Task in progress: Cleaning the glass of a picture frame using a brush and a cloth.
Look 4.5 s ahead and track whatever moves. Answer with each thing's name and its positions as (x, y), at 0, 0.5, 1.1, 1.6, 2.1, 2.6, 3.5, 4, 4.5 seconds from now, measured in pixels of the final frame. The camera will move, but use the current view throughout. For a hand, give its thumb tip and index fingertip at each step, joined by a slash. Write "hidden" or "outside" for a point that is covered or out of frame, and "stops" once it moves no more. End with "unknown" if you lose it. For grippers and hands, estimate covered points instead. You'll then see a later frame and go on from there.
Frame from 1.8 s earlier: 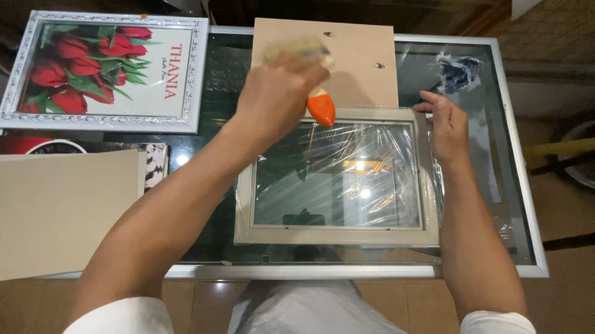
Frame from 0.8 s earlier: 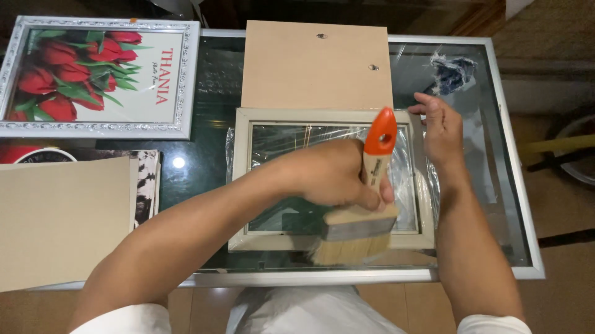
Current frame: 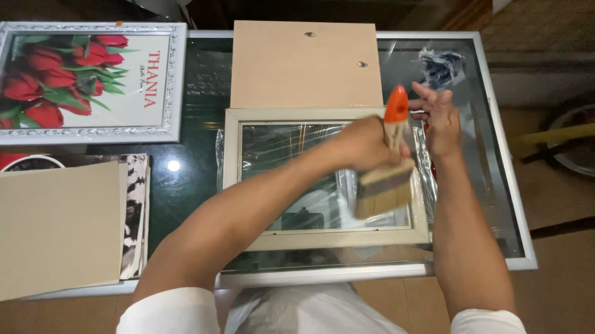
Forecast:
paintbrush with orange-tipped handle: (390, 160) (370, 106) (234, 145) (262, 219) (276, 127) (386, 126) (282, 199) (323, 227) (456, 171)
left hand: (401, 159)/(400, 156) (375, 106)/(379, 92) (240, 161)/(239, 137) (231, 104)/(233, 107) (232, 107)/(229, 103) (233, 109)/(230, 107) (233, 106)/(231, 104) (232, 107)/(228, 105) (230, 109)/(228, 109)
right hand: (452, 92)/(418, 81) (442, 90)/(419, 76) (345, 154)/(344, 110) (259, 226)/(251, 209) (271, 131)/(270, 111) (367, 128)/(370, 110) (282, 201)/(278, 183) (326, 232)/(319, 205) (442, 177)/(446, 158)

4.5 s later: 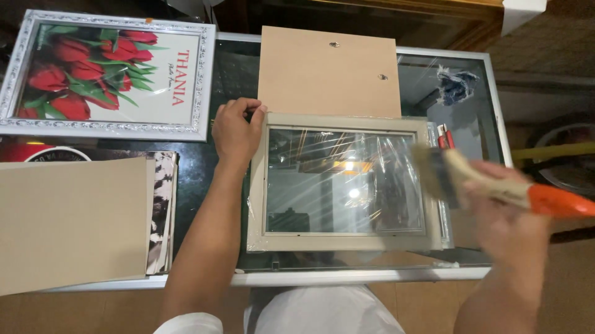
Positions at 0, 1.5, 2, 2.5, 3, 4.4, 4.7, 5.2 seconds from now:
paintbrush with orange-tipped handle: (483, 186) (328, 219) (305, 245) (300, 130) (463, 115) (445, 227) (452, 102) (404, 110)
right hand: (470, 190)/(474, 173) (330, 224)/(325, 211) (316, 248)/(300, 236) (297, 129)/(298, 106) (440, 116)/(445, 102) (454, 233)/(438, 218) (446, 122)/(445, 109) (400, 132)/(402, 121)

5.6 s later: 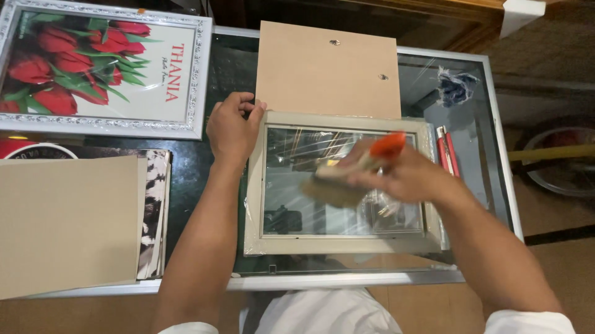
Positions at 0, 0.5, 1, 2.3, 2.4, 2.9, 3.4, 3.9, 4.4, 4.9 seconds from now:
paintbrush with orange-tipped handle: (351, 170) (339, 165) (290, 232) (341, 154) (413, 150) (321, 197) (473, 163) (357, 108) (302, 129) (451, 150)
left hand: (263, 110)/(253, 102) (263, 109)/(252, 101) (240, 102)/(247, 96) (255, 102)/(249, 96) (258, 104)/(249, 96) (258, 105)/(248, 97) (250, 104)/(248, 98) (244, 101)/(246, 98) (246, 103)/(246, 99) (253, 108)/(248, 97)
right hand: (353, 181)/(350, 175) (340, 176)/(333, 166) (298, 241)/(288, 231) (334, 156)/(336, 141) (400, 150)/(403, 140) (319, 205)/(317, 187) (466, 155)/(466, 156) (349, 106)/(351, 91) (308, 125)/(312, 122) (438, 148)/(437, 146)

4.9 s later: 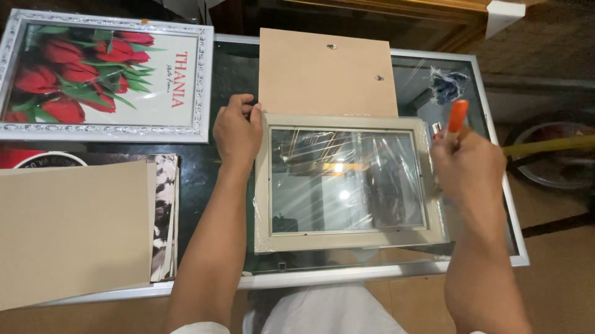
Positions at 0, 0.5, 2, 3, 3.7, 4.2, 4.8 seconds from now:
paintbrush with orange-tipped handle: (448, 144) (404, 155) (470, 133) (327, 200) (430, 170) (359, 180) (292, 159)
left hand: (255, 111)/(250, 100) (255, 110)/(249, 100) (259, 108)/(248, 99) (258, 109)/(248, 101) (258, 108)/(248, 100) (258, 109)/(248, 100) (243, 104)/(247, 102)
right hand: (436, 143)/(435, 141) (389, 155)/(391, 141) (455, 138)/(448, 131) (322, 202)/(312, 184) (417, 175)/(406, 172) (358, 193)/(345, 186) (286, 169)/(283, 170)

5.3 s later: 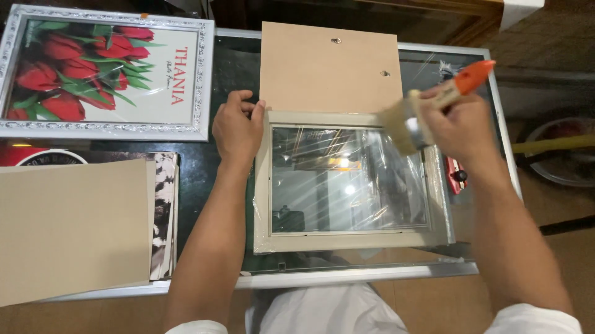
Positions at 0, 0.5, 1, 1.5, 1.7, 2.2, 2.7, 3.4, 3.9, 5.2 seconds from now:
paintbrush with orange-tipped handle: (431, 108) (490, 165) stops
frayed blue denim cloth: (450, 71) (450, 71) (447, 83) (370, 166) (379, 162) (387, 171) (383, 184) (378, 189) (345, 189) (368, 165)
left hand: (261, 105)/(250, 97) (260, 104)/(250, 95) (266, 99)/(259, 89) (355, 177)/(348, 157) (347, 171)/(342, 161) (351, 177)/(335, 148) (330, 166)/(337, 151) (339, 179)/(351, 148) (330, 169)/(342, 162) (333, 171)/(345, 175)
right hand: (429, 107)/(422, 104) (483, 144)/(496, 154) (456, 82)/(452, 78) (383, 143)/(371, 155) (396, 135)/(389, 150) (396, 141)/(388, 132) (383, 157)/(381, 168) (364, 164)/(370, 164) (357, 176)/(348, 143) (359, 169)/(348, 146)

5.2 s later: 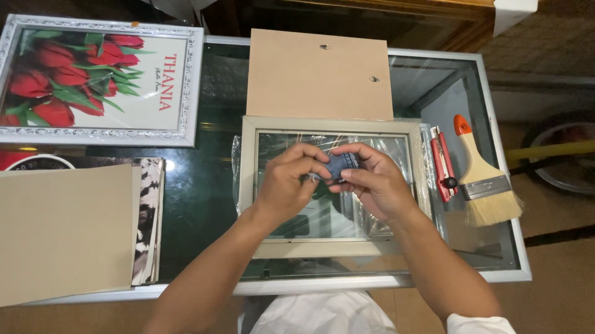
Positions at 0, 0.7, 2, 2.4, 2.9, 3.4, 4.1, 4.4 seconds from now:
frayed blue denim cloth: (338, 167) (394, 151) (272, 161) (389, 177) (261, 184) (368, 202) (258, 154) (360, 141)
left hand: (318, 174)/(328, 177) (247, 116)/(247, 111) (249, 118)/(249, 117) stops
right hand: (344, 172)/(334, 149) (402, 160)/(395, 142) (280, 172)/(279, 162) (386, 187)/(386, 170) (270, 198)/(267, 181) (361, 218)/(362, 200) (270, 154)/(266, 144) (367, 149)/(362, 138)

